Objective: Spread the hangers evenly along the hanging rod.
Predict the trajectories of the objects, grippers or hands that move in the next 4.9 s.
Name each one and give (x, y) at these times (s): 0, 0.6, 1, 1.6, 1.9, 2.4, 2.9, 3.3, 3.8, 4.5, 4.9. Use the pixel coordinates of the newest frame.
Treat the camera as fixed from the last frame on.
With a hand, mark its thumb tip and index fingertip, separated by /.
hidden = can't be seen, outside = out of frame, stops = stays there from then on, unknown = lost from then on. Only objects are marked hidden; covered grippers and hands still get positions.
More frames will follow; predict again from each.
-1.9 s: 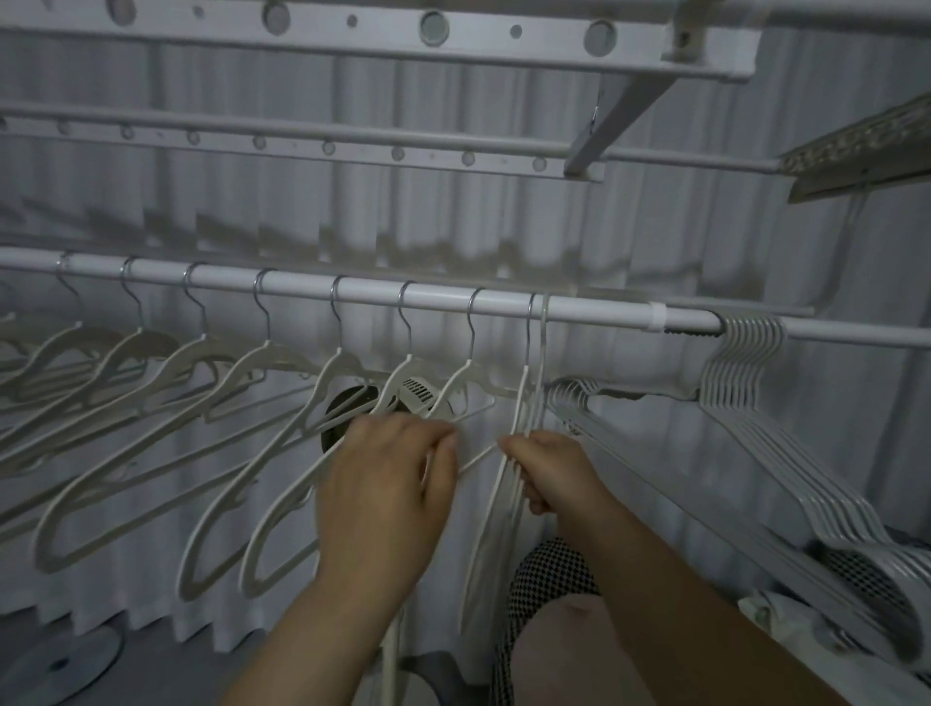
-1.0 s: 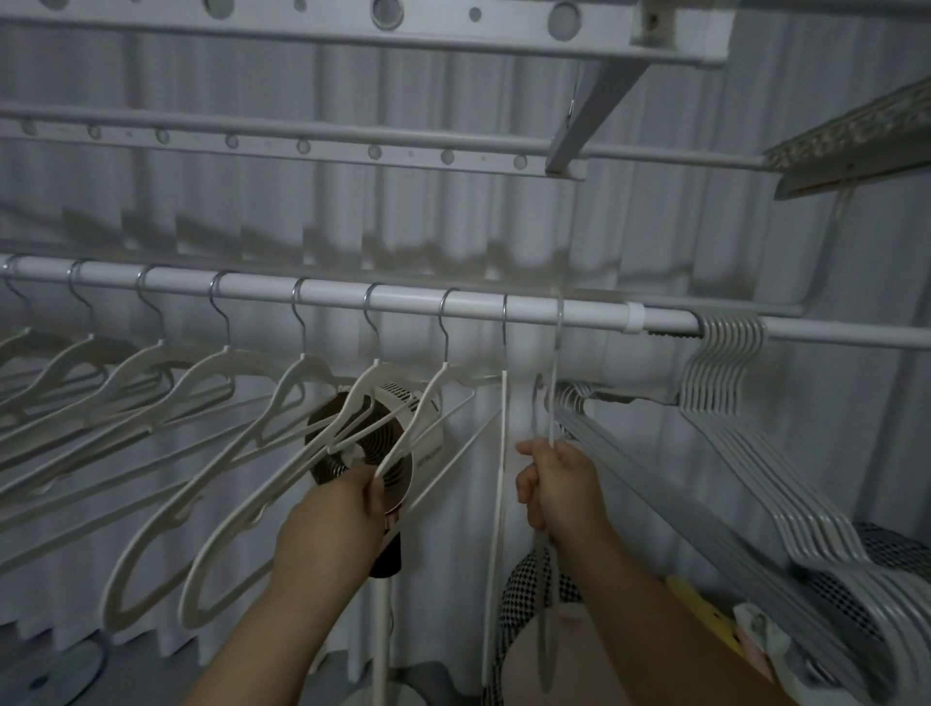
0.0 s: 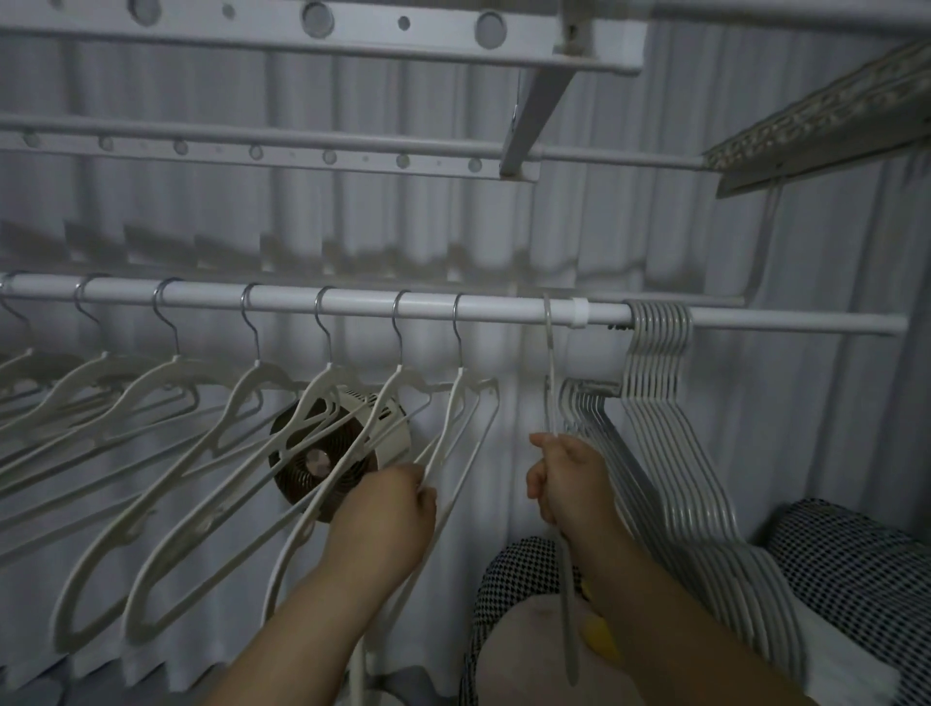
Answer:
white plastic hanger: (444, 454) (490, 457) (450, 450) (423, 446) (433, 448) (462, 465) (517, 473) stops
grey wire hanger: (559, 466) (573, 470) (556, 467) (497, 461) (531, 473) stops
bunch of grey wire hangers: (662, 477) (662, 477) (662, 477) (662, 477) (662, 477) (700, 485) (679, 488) (671, 476) (639, 470) (701, 475) (716, 472)
left hand: (424, 473)/(426, 487) (470, 475)/(471, 484) (431, 472)/(430, 492) (395, 467)/(397, 491) (411, 468)/(419, 480) (465, 464)/(451, 427) (571, 452)/(572, 447) (715, 521)/(727, 536) (660, 535)/(666, 531) (651, 529)/(666, 511) (639, 533)/(668, 519)
right hand: (542, 435)/(519, 440) (560, 433)/(554, 454) (542, 430)/(532, 451) (493, 429)/(481, 447) (531, 422)/(545, 400) (711, 488)/(719, 465) (750, 462)/(751, 448) (678, 487)/(666, 498) (625, 493)/(612, 477) (702, 488)/(692, 481) (716, 487)/(720, 486)

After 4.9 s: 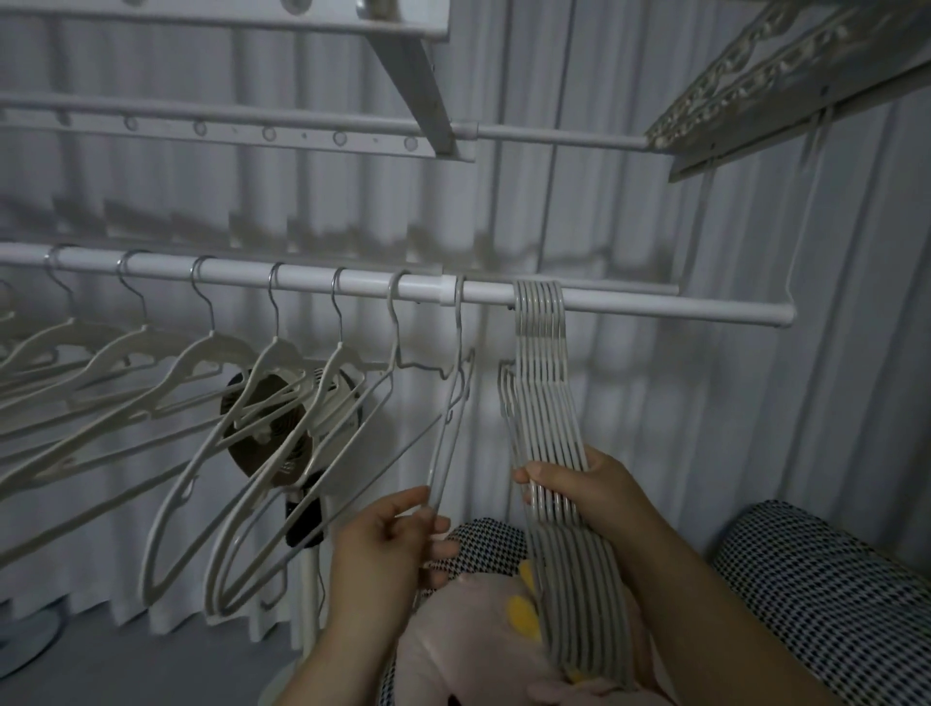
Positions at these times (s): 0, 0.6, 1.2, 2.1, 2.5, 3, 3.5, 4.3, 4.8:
bunch of grey wire hangers: (550, 454) (549, 455) (546, 466) (630, 461) (672, 468) (665, 470) (639, 463) (651, 475) (665, 476)
grey wire hanger: (448, 444) (446, 447) (459, 459) stops
grey wire hanger: hidden hidden hidden (555, 468) (570, 470) (575, 467) (532, 462) (634, 472) (634, 472)
left hand: (423, 503)/(437, 489) (421, 502)/(427, 486) (531, 503)/(494, 468) (527, 508)/(528, 484) (540, 514)/(538, 482) (526, 519)/(532, 482) (478, 516)/(479, 479) (602, 454)/(593, 433) (614, 479)/(614, 526)
right hand: (521, 466)/(521, 464) (521, 467)/(516, 460) (523, 459)/(525, 459) (598, 463)/(600, 466) (636, 467)/(644, 473) (624, 469)/(632, 474) (598, 468)/(603, 468) (604, 465)/(589, 466) (603, 462)/(602, 476)

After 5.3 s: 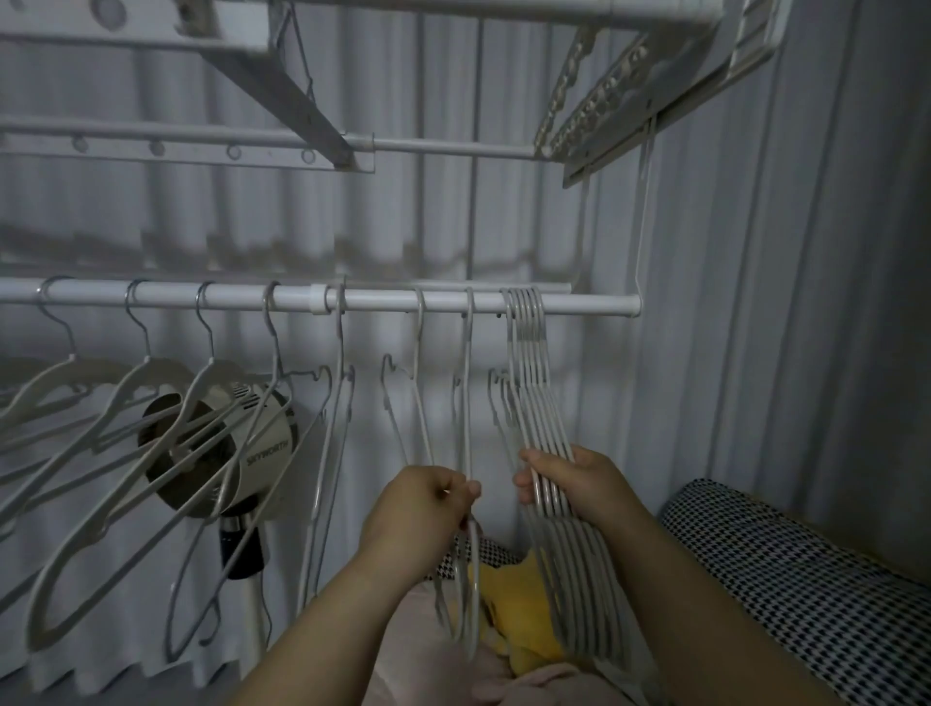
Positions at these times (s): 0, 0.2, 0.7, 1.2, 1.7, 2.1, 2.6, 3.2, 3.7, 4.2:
bunch of grey wire hangers: (543, 454) (565, 459) (613, 466) (552, 462) stops
grey wire hanger: (419, 448) (419, 448) (419, 448) (445, 466) (420, 469) (425, 481) (459, 474) (435, 477) hidden hidden
grey wire hanger: (467, 459) (479, 463) (488, 470) (488, 470) (488, 470) (488, 470) (488, 470) (488, 470) hidden hidden
grey wire hanger: hidden hidden hidden (649, 477) (634, 472) (637, 466) (688, 479) (735, 552) outside hidden
left hand: (474, 474)/(470, 522) (471, 455)/(471, 499) (460, 458)/(427, 429) (457, 462)/(475, 465) (439, 464)/(461, 470) (431, 486)/(451, 489) (458, 490)/(474, 490) (438, 507)/(452, 494) outside unknown
right hand: (517, 450)/(516, 463) (539, 443)/(534, 458) (593, 441)/(584, 458) (623, 431)/(598, 454) (617, 445)/(619, 475) (626, 438)/(628, 466) (681, 450)/(674, 472) (721, 514)/(754, 581) outside unknown

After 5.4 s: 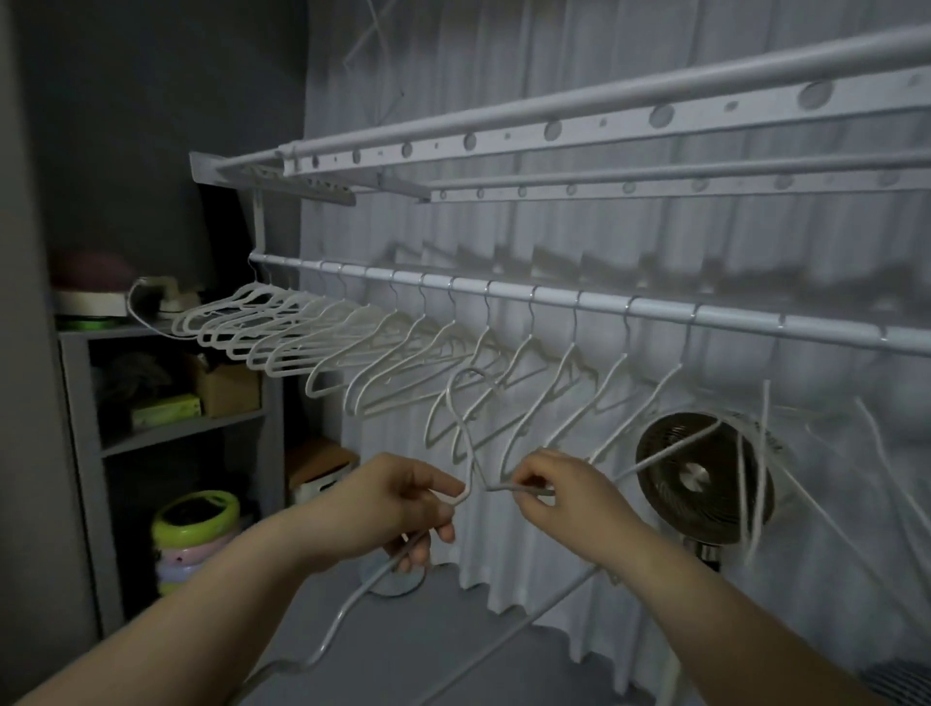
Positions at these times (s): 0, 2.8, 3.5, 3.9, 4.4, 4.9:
grey wire hanger: (473, 560) hidden (110, 325) (122, 315) (210, 303) (238, 307)
right hand: (508, 479)/(502, 484) (268, 282)/(278, 287) (243, 259)/(259, 254) (250, 261)/(263, 255) (260, 263)/(272, 254) (263, 265)/(275, 254)

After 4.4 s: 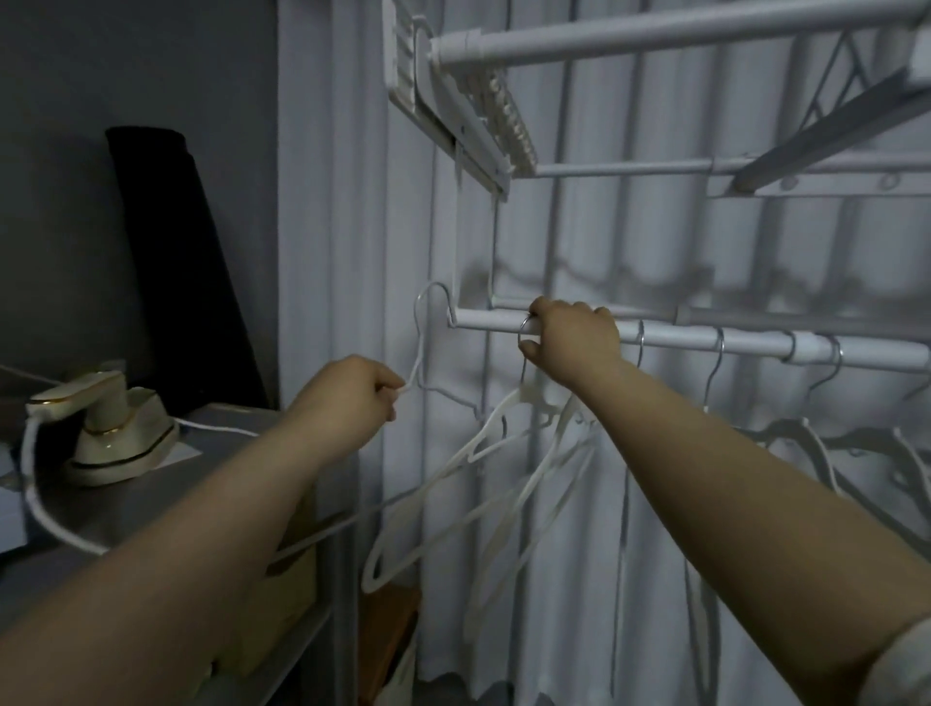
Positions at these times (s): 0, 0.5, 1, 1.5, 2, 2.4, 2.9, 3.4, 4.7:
grey wire hanger: (393, 459) (443, 448) (442, 458) stops
white plastic hanger: (480, 466) (506, 469) (496, 468) (493, 465) (502, 467) (520, 470) stops
white plastic hanger: (545, 473) (564, 468) (542, 477) (592, 489) stops
white plastic hanger: (626, 488) (626, 488) (588, 480) (586, 479) (642, 493) stops
white plastic hanger: hidden hidden hidden (824, 532) (824, 532) (824, 532) (824, 532) (804, 529) (781, 519)
white plastic hanger: hidden hidden hidden outside outside outside outside outside (923, 543)
left hand: (388, 380)/(399, 376) (435, 385)/(444, 379) (469, 388)/(468, 378) (471, 495)/(477, 497) (472, 489)/(477, 505) (540, 451)/(536, 431) (847, 550)/(889, 541) (890, 610)/(829, 520) outside/(925, 516)
right hand: (523, 333)/(536, 307) (537, 339)/(544, 308) (567, 350)/(579, 302) (560, 488)/(576, 440) (622, 500)/(642, 452) (672, 503)/(669, 454) outside outside outside

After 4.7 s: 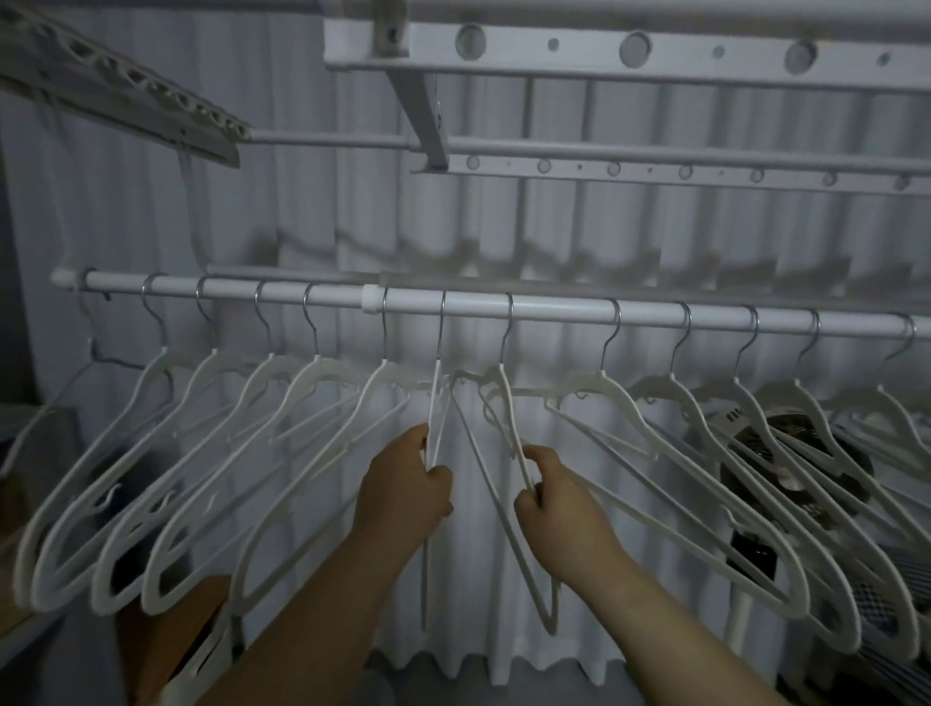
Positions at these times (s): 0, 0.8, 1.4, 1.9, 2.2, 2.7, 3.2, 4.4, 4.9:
white plastic hanger: (433, 448) (410, 447) stops
white plastic hanger: (512, 451) (486, 453) stops
white plastic hanger: (655, 463) (655, 463) (663, 469) (622, 459) (581, 452) (545, 451) (576, 456) stops
white plastic hanger: (720, 469) (720, 469) (720, 469) (702, 462) (660, 459) (617, 455) (669, 460) stops
white plastic hanger: (786, 473) (786, 473) (786, 473) (786, 473) (786, 473) (786, 473) (786, 473) (739, 460) (692, 461)
white plastic hanger: hidden (848, 471) (848, 471) (848, 471) (848, 471) (848, 471) (848, 471) (849, 469) (790, 467)
left hand: (435, 463)/(444, 428) (430, 453)/(427, 418) (675, 464)/(639, 446) (632, 457)/(602, 428) (581, 451)/(560, 426) (545, 449)/(529, 422) (582, 404)/(557, 396) (741, 456)/(710, 425) (691, 456)/(666, 423)
right hand: (524, 479)/(516, 435) (573, 449)/(576, 426) (734, 475)/(725, 447) (688, 473)/(681, 436) (651, 475)/(635, 428) (604, 469)/(599, 422) (752, 425)/(745, 400) (855, 480)/(826, 445) (783, 481)/(775, 446)

